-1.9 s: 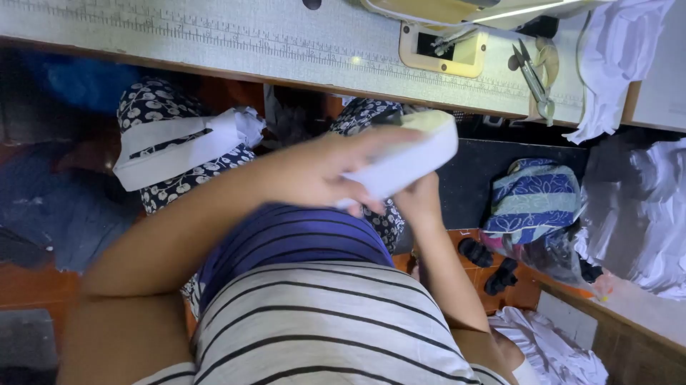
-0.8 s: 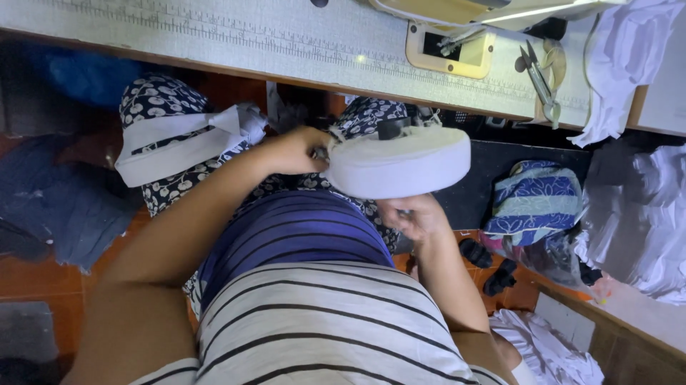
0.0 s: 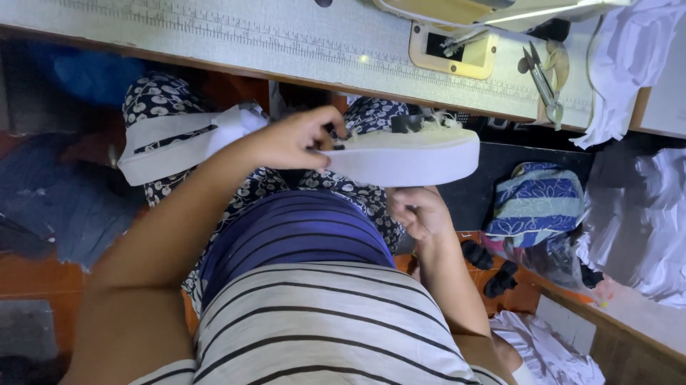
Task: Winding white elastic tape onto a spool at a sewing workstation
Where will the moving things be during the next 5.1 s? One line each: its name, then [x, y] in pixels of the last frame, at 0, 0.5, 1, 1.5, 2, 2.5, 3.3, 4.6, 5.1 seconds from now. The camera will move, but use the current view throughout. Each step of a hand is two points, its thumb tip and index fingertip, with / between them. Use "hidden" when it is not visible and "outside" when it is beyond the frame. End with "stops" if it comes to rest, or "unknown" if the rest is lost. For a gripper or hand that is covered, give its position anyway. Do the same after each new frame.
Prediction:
roll of white elastic tape on a black spool: [409, 154] [406, 152] [411, 144] [410, 144] [407, 147] [413, 149] [643, 70] [473, 115] [412, 147]
left hand: [327, 165]/[343, 137] [335, 171]/[348, 144] [358, 177]/[371, 132] [350, 180]/[372, 131] [325, 172]/[340, 138] [322, 160]/[339, 131] [354, 146]/[354, 157] [358, 164]/[385, 118] [338, 178]/[353, 142]
right hand: [392, 192]/[388, 191] [380, 191]/[380, 184] [387, 179]/[394, 164] [384, 180]/[393, 164] [384, 183]/[384, 175] [403, 187]/[404, 196] unknown

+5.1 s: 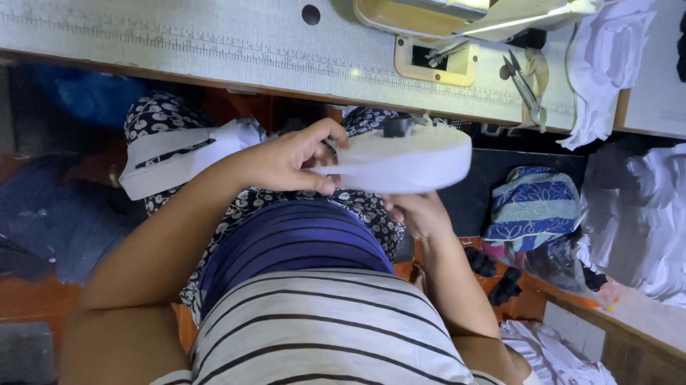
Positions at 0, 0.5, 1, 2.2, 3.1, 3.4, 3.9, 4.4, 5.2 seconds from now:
left hand: [334, 187]/[347, 152] [353, 184]/[362, 138] [331, 168]/[334, 158] [325, 170]/[338, 157] [349, 182]/[358, 139] [334, 189]/[351, 150] [341, 171]/[351, 155] [337, 164]/[347, 129] [319, 174]/[336, 144]
right hand: [383, 194]/[382, 186] [384, 184]/[390, 175] [378, 183]/[380, 174] [403, 195]/[399, 211] [385, 185]/[385, 181] [382, 189]/[382, 184] [381, 192]/[379, 184] [382, 187]/[385, 171] [398, 194]/[395, 198]

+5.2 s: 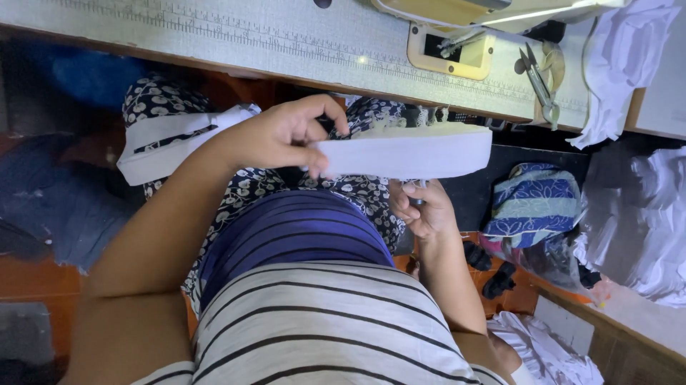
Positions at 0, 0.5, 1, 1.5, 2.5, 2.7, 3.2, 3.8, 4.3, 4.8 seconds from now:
roll of white elastic tape on a black spool: [420, 150] [413, 149] [489, 137] [518, 109] [431, 143] [429, 142] [416, 148] [417, 146] [415, 159] [413, 146]
left hand: [326, 168]/[344, 136] [338, 168]/[343, 151] [358, 195]/[365, 138] [394, 191]/[431, 122] [330, 201]/[357, 151] [324, 166]/[337, 137] [319, 171]/[331, 144] [334, 191]/[375, 140] [331, 171]/[349, 149] [342, 178]/[367, 134]
right hand: [403, 189]/[401, 193] [387, 177]/[386, 165] [435, 175]/[452, 164] [457, 162]/[467, 154] [408, 177]/[404, 170] [409, 182]/[404, 169] [390, 182]/[392, 174] [395, 182]/[395, 180] [406, 193]/[400, 199] [387, 178]/[389, 162]

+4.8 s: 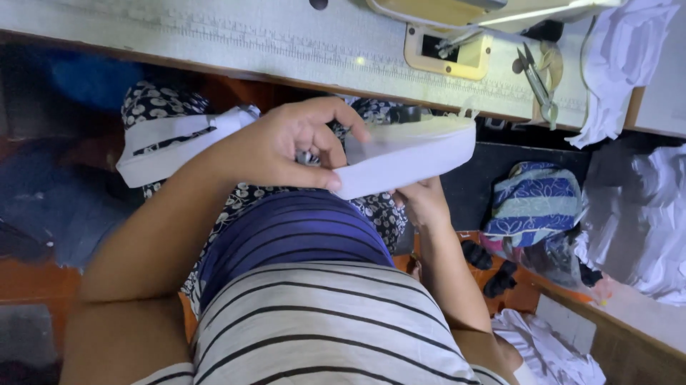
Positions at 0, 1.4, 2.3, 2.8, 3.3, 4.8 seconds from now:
roll of white elastic tape on a black spool: [411, 148] [622, 70] [519, 62] [490, 72] [463, 87] [428, 162]
left hand: [339, 181]/[364, 137] [388, 150]/[446, 139] [412, 145]/[404, 101] [374, 141]/[376, 113] [383, 191]/[386, 117] [335, 198]/[370, 143]
right hand: [386, 179]/[387, 163] [654, 139]/[643, 152] [519, 85]/[508, 129] [488, 107]/[487, 128] [470, 111]/[469, 129] [402, 197]/[392, 188]

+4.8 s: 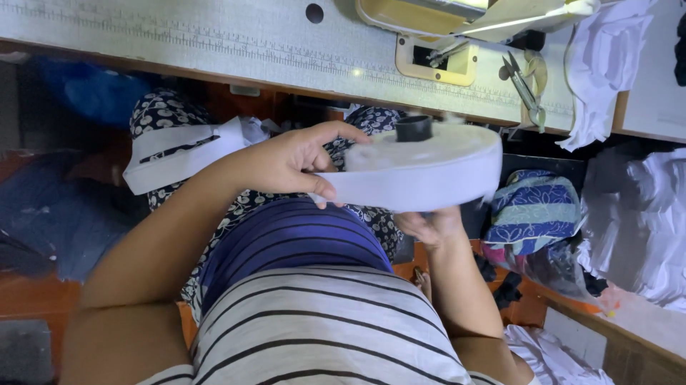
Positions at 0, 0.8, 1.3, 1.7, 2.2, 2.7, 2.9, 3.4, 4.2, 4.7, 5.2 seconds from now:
roll of white elastic tape on a black spool: [422, 164] [419, 147] [437, 143] [438, 145] [422, 153] [412, 151] [424, 163] [429, 145] [414, 152] [410, 147] [461, 130]
left hand: [334, 198]/[365, 145] [342, 179]/[366, 136] [357, 178]/[368, 153] [331, 182]/[341, 174] [345, 183]/[364, 145] [332, 178]/[363, 140] [331, 179]/[360, 141] [358, 176]/[374, 130] [326, 181]/[357, 128] [341, 164]/[352, 141] [370, 161]/[386, 93]
right hand: [400, 199]/[390, 191] [395, 181]/[396, 170] [408, 180]/[408, 171] [410, 184]/[410, 175] [400, 191]/[399, 190] [390, 184]/[391, 196] [400, 196]/[406, 219] [400, 181]/[401, 183] [393, 187]/[390, 183] [384, 175]/[383, 165] [430, 173]/[429, 161]

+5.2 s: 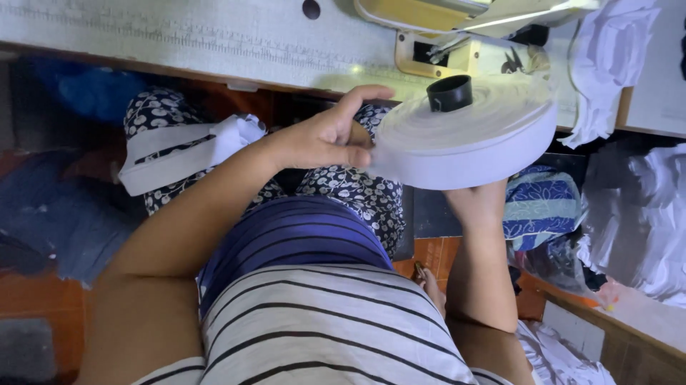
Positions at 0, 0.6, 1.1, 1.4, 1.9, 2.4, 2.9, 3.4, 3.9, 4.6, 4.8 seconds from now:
roll of white elastic tape on a black spool: [464, 130] [443, 142] [439, 155] [423, 163] [419, 149] [423, 152] [638, 97] [602, 57] [537, 68] [505, 83] [507, 98]
left hand: [370, 164]/[387, 93] [377, 185]/[417, 123] [335, 182]/[372, 128] [331, 189]/[371, 140] [354, 184]/[388, 129] [345, 176]/[361, 139] [295, 147]/[293, 142] [373, 131]/[403, 138] [312, 164]/[336, 159] [391, 180]/[394, 106] [405, 179]/[419, 123]
right hand: [431, 173]/[431, 161] [413, 177]/[412, 170] [429, 191]/[419, 189] [408, 197]/[411, 206] [394, 177]/[400, 173] [404, 190]/[403, 194] [558, 211]/[548, 200] [614, 124]/[615, 130] [500, 133]/[505, 105] [470, 149]/[473, 132] [461, 158]/[463, 144]

